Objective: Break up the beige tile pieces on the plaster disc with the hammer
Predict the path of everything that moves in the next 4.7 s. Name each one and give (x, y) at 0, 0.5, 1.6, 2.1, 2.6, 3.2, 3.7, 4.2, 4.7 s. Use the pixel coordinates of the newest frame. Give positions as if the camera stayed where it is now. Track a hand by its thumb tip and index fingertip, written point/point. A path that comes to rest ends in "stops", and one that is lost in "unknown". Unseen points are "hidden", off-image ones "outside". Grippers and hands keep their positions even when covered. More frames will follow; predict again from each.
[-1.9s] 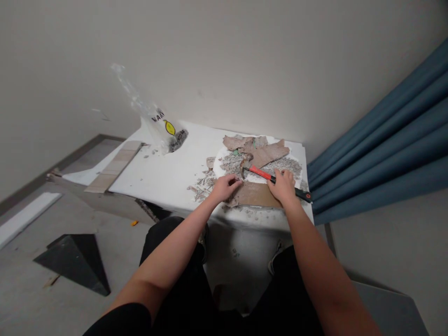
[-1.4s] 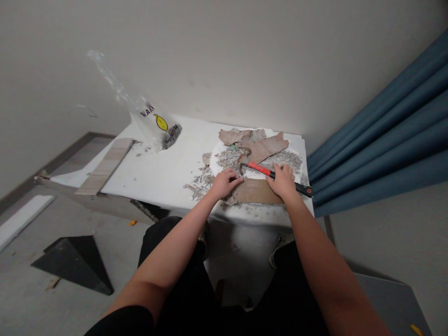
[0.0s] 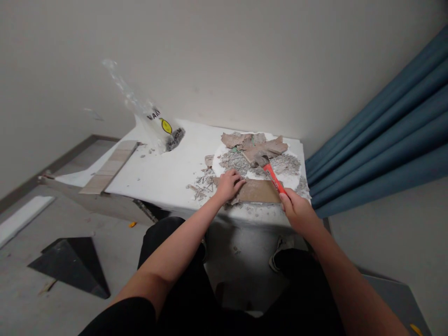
red and black claw hammer: (277, 182) (267, 188) (267, 185) (265, 191) (264, 192) (260, 195) (272, 191) stops
left hand: (245, 180)/(242, 183) (245, 180)/(242, 184) (246, 181)/(241, 184) (245, 181)/(241, 184) (246, 182)/(241, 185) (232, 180)/(240, 170) (203, 190)/(202, 189) (208, 191)/(209, 189) (223, 174)/(221, 174)
right hand: (281, 193)/(275, 194) (272, 198)/(267, 196) (270, 198)/(267, 196) (268, 199)/(266, 197) (270, 201)/(267, 199) (267, 204)/(265, 203) (275, 198)/(273, 199) stops

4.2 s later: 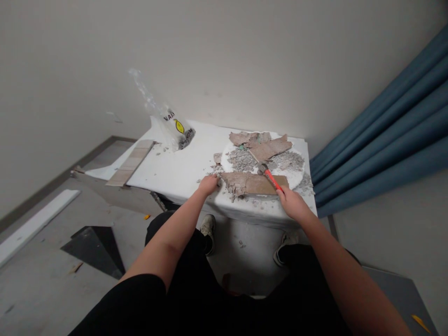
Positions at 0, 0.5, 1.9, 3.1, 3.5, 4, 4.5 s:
left hand: (217, 186)/(218, 185) (231, 170)/(229, 170) (253, 174)/(251, 176) (241, 172)/(239, 159) (215, 166)/(214, 157) (216, 186)/(215, 187) (242, 172)/(243, 172)

